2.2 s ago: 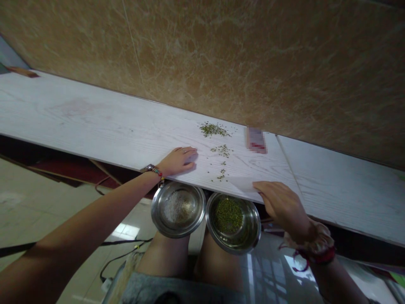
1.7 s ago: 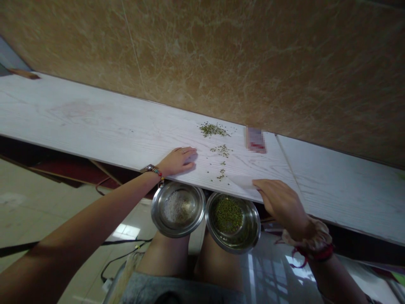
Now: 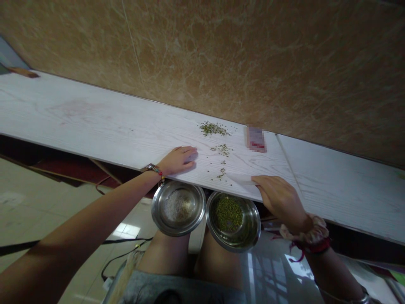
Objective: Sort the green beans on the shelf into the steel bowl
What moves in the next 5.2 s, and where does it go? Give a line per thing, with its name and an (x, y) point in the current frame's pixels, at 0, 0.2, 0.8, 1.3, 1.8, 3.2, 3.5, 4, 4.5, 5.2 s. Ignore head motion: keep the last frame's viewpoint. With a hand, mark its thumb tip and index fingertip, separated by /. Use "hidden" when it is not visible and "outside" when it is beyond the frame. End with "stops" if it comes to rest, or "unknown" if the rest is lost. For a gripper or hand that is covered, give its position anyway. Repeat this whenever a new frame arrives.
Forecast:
translucent white scraper card: (241, 180) (242, 177) (243, 181) (239, 179) (240, 178) (238, 179) (236, 179) (236, 179) (234, 176) (233, 178)
right hand: (261, 185)/(247, 181) (260, 181)/(249, 177) (263, 186)/(249, 183) (259, 183)/(248, 181) (258, 181)/(248, 179) (259, 184)/(245, 181) (256, 183)/(243, 181) (256, 182)/(242, 178) (253, 179)/(239, 176) (253, 182)/(240, 180)

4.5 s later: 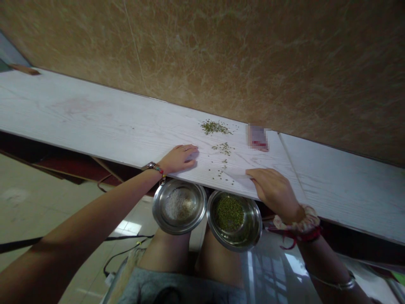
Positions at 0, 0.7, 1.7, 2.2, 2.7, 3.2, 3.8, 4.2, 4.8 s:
translucent white scraper card: (237, 175) (235, 177) (237, 184) (230, 179) (231, 176) (235, 178) (230, 177) (239, 178) (240, 178)
small batch of green mung beans: (223, 174) (223, 174) (226, 180) (227, 182) stops
right hand: (256, 179)/(242, 175) (256, 181)/(243, 179) (258, 188)/(248, 187) (252, 183)/(238, 181) (254, 181)/(237, 178) (255, 179)/(241, 177) (252, 179)/(238, 178) (262, 183)/(245, 178) (257, 180)/(246, 178)

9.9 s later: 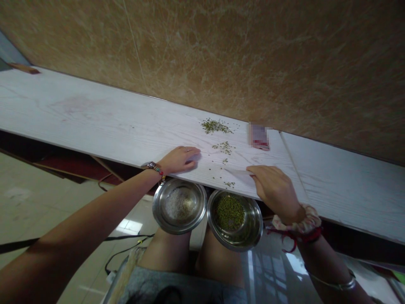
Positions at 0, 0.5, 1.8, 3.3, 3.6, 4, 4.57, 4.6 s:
translucent white scraper card: (239, 175) (240, 177) (234, 181) (236, 162) (240, 176) (246, 180) stops
small batch of green mung beans: (229, 184) (229, 184) (230, 187) (224, 162) (221, 168) (223, 172) stops
right hand: (255, 175)/(245, 173) (259, 179)/(245, 175) (255, 182)/(243, 183) (252, 164)/(242, 161) (258, 175)/(247, 173) (265, 180)/(254, 178) (267, 186)/(254, 182) (268, 185)/(254, 181)

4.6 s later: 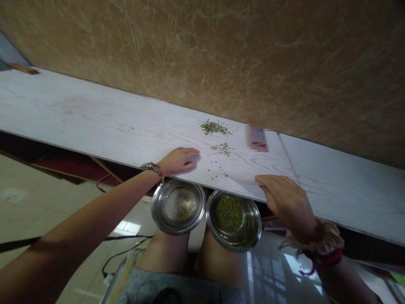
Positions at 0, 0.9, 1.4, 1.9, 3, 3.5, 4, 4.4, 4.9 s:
right hand: (266, 187)/(253, 183) (261, 182)/(249, 179) (262, 183)/(249, 180) (267, 191)/(256, 188) (260, 183)/(248, 180) (264, 184)/(251, 180) (261, 179)/(250, 175) (259, 182)/(246, 179) (259, 186)/(245, 182)

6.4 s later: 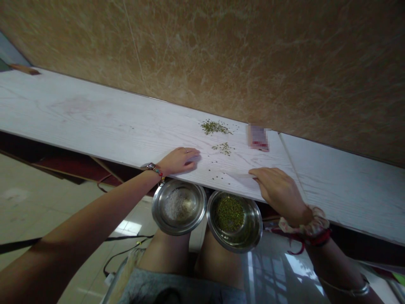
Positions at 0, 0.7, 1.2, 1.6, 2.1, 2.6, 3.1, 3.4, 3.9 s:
translucent white scraper card: (241, 178) (249, 185) (245, 181) (245, 175) (241, 184) (216, 177) (232, 183) (221, 181) (237, 192)
small batch of green mung beans: (219, 177) (221, 178) (221, 177) (220, 177) (220, 179) (221, 179) (219, 183) (221, 186) hidden
right hand: (258, 177)/(247, 175) (265, 186)/(257, 183) (260, 181)/(250, 178) (259, 175)/(251, 172) (258, 184)/(247, 183) (235, 176)/(224, 176) (254, 182)/(238, 181) (245, 181)/(229, 181) (261, 189)/(251, 189)

